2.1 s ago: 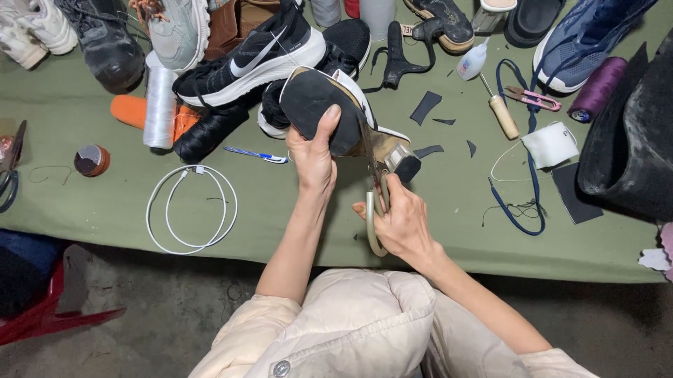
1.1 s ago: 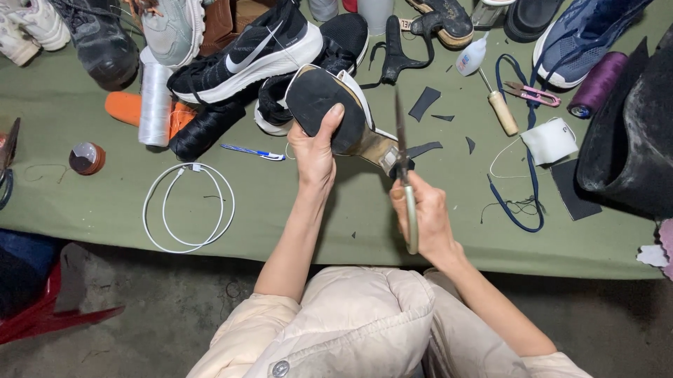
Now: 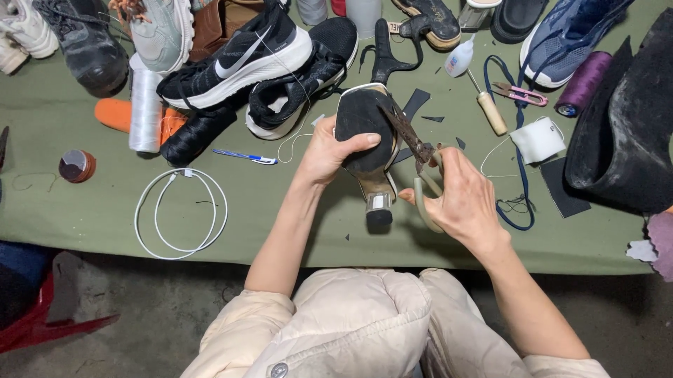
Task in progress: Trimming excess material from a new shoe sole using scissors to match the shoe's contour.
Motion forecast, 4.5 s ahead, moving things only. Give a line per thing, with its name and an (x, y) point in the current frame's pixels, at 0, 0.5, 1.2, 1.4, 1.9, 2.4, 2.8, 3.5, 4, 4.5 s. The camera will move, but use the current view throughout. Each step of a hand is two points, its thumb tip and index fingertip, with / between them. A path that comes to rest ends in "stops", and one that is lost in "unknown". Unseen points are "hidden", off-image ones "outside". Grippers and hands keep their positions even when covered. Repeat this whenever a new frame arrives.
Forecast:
heeled white sandal with black sole: (369, 148) (370, 149) (377, 150) (379, 150) (377, 152) (366, 143) (371, 147) (381, 156) (396, 156) (399, 142)
large scissors with pale handles: (422, 158) (418, 152) (417, 162) (418, 160) (433, 163) (462, 167) (459, 168) (474, 182) stops
left hand: (382, 139)/(370, 131) (380, 140)/(369, 133) (389, 141)/(377, 136) (391, 145)/(379, 139) (393, 144)/(380, 139) (377, 128)/(364, 123) (380, 135)/(371, 127) (400, 158)/(388, 152) (383, 130)/(391, 117) (378, 139)/(380, 110)
right hand: (399, 190)/(432, 167) (394, 183)/(429, 163) (396, 172)/(425, 182) (399, 173)/(428, 185) (411, 186)/(440, 176) (456, 188)/(480, 180) (456, 164)/(467, 144) (390, 140)/(396, 119) (409, 121)/(411, 116) (421, 102)/(423, 103)

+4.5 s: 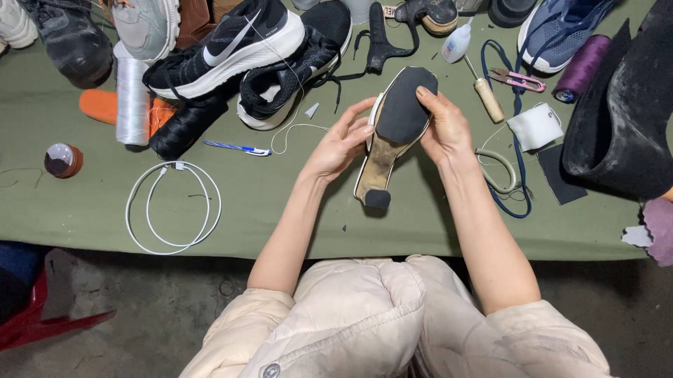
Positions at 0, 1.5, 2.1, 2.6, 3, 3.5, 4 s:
heeled white sandal with black sole: (394, 131) (375, 139) (372, 140) (372, 142) (371, 143) (364, 148) (334, 169)
long curved black rubber scrap: (405, 143) (405, 143) (405, 143) (405, 143) (405, 143) (405, 143) (383, 153)
left hand: (373, 128)/(375, 98) (384, 131)/(379, 101) (380, 132)/(377, 105) (388, 134)/(382, 117) (388, 134)/(378, 124) (367, 122)/(359, 120) (322, 141)/(330, 137)
right hand: (416, 89)/(418, 90) (399, 97)/(393, 95) (383, 118)/(387, 92) (386, 122)/(391, 94) (398, 123)/(402, 96) (441, 166)/(440, 150) (392, 162)/(390, 143)

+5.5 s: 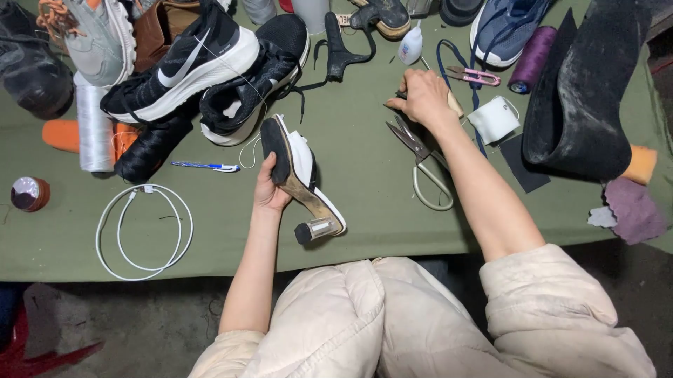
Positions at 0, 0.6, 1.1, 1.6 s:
heeled white sandal with black sole: (296, 176) (295, 173) (327, 158) (325, 164)
long curved black rubber scrap: (401, 96) (407, 86) (427, 117) (427, 117)
left hand: (275, 152)/(289, 141) (275, 149)/(288, 141) (331, 140)/(320, 135) (327, 154)/(326, 141)
right hand: (388, 102)/(405, 89) (404, 91)/(411, 87) (360, 115)/(355, 100) (336, 148)/(335, 126)

